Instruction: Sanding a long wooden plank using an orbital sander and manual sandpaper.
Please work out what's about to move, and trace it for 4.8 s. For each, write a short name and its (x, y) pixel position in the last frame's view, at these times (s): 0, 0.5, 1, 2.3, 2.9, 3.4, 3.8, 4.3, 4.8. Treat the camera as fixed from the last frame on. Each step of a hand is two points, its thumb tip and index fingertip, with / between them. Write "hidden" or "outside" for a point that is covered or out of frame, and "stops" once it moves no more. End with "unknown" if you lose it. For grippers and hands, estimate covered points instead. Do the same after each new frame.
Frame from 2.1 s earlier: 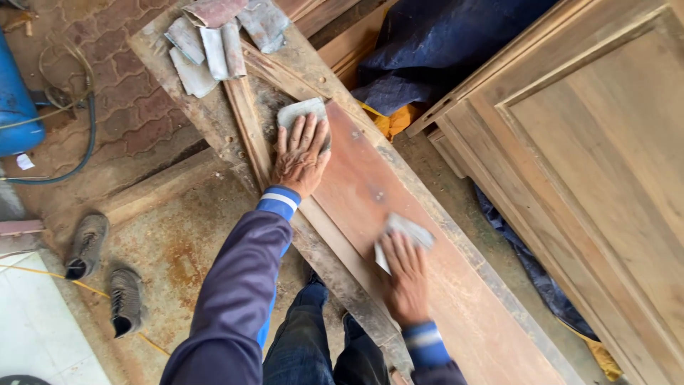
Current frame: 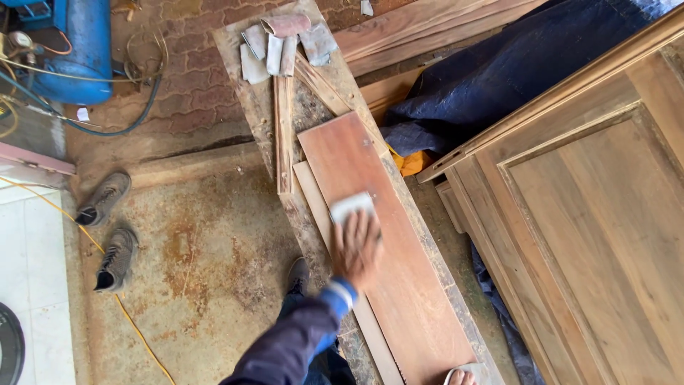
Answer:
pale folded sandpaper pad: (353, 213) (307, 138) (363, 176) (346, 97) (347, 96) (348, 95) (344, 98) (391, 203) (443, 300)
gray folded sandpaper sheet: hidden hidden hidden (393, 191) (362, 216) (369, 235) (415, 230) (443, 347) outside
left hand: (381, 241)/(372, 215) (341, 168)/(333, 144) (366, 210)/(378, 192) (355, 132)/(362, 110) (357, 130)/(366, 106) (356, 130)/(365, 106) (352, 135)/(362, 110) (379, 237)/(399, 225) (416, 322)/(444, 316)

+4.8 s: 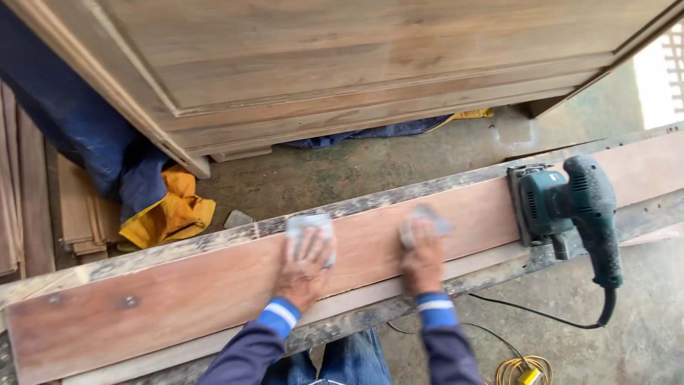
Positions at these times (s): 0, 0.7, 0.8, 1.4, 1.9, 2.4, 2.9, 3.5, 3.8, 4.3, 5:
pale folded sandpaper pad: (310, 235) (345, 230) (345, 231) (345, 230) (344, 233) (344, 230) (341, 226) (253, 252) (256, 252) (251, 249) (246, 247)
gray folded sandpaper sheet: (425, 227) (504, 216) (452, 220) (423, 236) (394, 232) (399, 247) (419, 248) (421, 259) (443, 243) (383, 256) (435, 226)
left hand: (324, 269)/(324, 239) (359, 265)/(367, 235) (359, 266)/(367, 236) (359, 265)/(366, 236) (359, 266)/(366, 237) (357, 266)/(365, 236) (355, 261)/(362, 230) (267, 288)/(275, 259) (269, 288)/(277, 258) (265, 289)/(275, 257) (265, 284)/(270, 255)
right hand: (409, 250)/(409, 224) (469, 239)/(474, 211) (438, 242)/(446, 214) (423, 254)/(423, 224) (399, 252)/(396, 219) (401, 267)/(401, 235) (410, 270)/(417, 241) (400, 275)/(409, 253) (425, 262)/(414, 242) (381, 281)/(371, 255) (424, 246)/(420, 223)

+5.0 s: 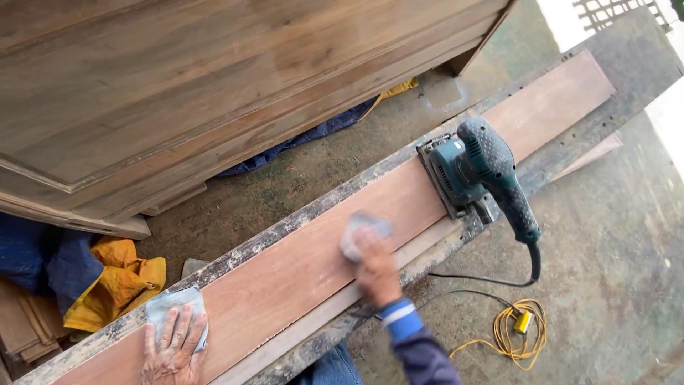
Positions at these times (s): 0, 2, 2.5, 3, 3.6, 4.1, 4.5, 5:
pale folded sandpaper pad: (176, 314) (315, 260) (153, 348) (125, 361) outside outside outside outside
gray folded sandpaper sheet: (366, 235) hidden hidden (363, 236) outside (266, 285) outside (130, 358)
left hand: (209, 345)/(205, 314) (343, 281)/(325, 255) (196, 322)/(160, 323) (170, 350)/(140, 341) outside outside outside outside

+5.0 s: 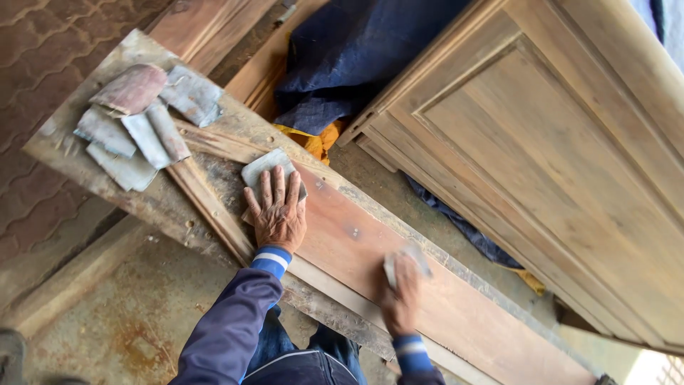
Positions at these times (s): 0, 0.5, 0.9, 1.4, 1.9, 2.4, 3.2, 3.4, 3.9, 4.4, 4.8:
pale folded sandpaper pad: (270, 174) (261, 200) (263, 213) (265, 213) (261, 214) stops
gray folded sandpaper sheet: (406, 266) (414, 268) (341, 201) (346, 208) (407, 266) (303, 165) (282, 164) (316, 205) (314, 181) (326, 212) (263, 158)
left hand: (303, 200)/(294, 171) (299, 214)/(283, 193) (300, 221)/(284, 202) (303, 223)/(287, 201) (298, 225)/(282, 202) (299, 226)/(279, 204) (294, 225)/(274, 203) stops
right hand: (388, 284)/(396, 257) (415, 292)/(401, 265) (348, 228)/(328, 205) (344, 236)/(332, 209) (410, 294)/(395, 268) (303, 189)/(292, 162) (278, 196)/(269, 167) (323, 231)/(303, 208) (316, 207)/(300, 183) (328, 237)/(309, 214) (264, 185)/(248, 162)

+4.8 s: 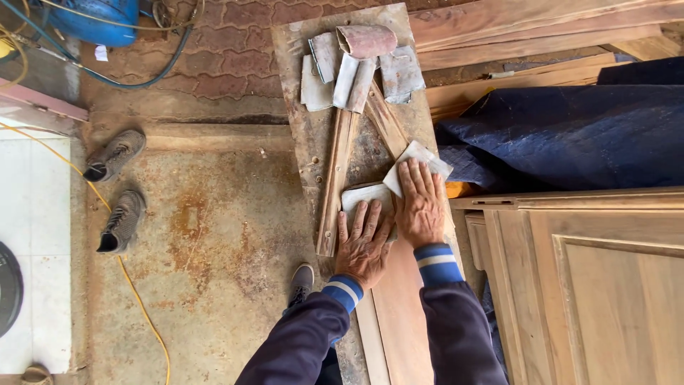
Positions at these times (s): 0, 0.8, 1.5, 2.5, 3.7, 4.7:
pale folded sandpaper pad: (368, 206) (369, 205) (377, 208) (381, 209) (384, 206) (438, 169)
gray folded sandpaper sheet: (418, 169) (431, 230) (437, 247) (475, 330) outside (399, 250)
left hand: (389, 241)/(390, 211) (391, 242)/(393, 210) (395, 245)/(401, 215) (401, 243)/(402, 213) (401, 242)/(404, 212) (418, 202)/(446, 192)
right hand: (398, 190)/(404, 162) (409, 257)/(422, 226) (407, 265)/(427, 240) (442, 341)/(468, 321) outside (375, 272)/(407, 252)

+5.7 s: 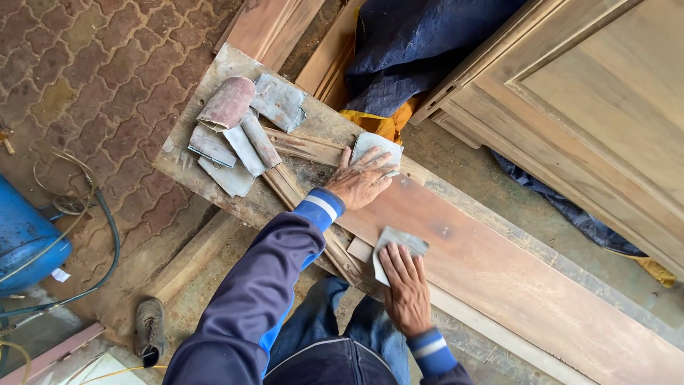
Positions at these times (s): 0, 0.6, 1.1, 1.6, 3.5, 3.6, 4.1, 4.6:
pale folded sandpaper pad: (376, 154) (393, 189) (510, 255) (543, 269) hidden (646, 311) (641, 310) (630, 313)
gray folded sandpaper sheet: (399, 253) (515, 301) (527, 313) (607, 334) outside (680, 363) outside outside
left hand: (391, 180)/(396, 167) (399, 230)/(412, 204) (495, 289)/(520, 273) (526, 302)/(552, 287) unknown
right hand: (381, 280)/(379, 246) (493, 317)/(510, 293) (507, 333)/(524, 305) (581, 338)/(615, 329) (674, 368)/outside (656, 364)/outside (682, 368)/outside outside

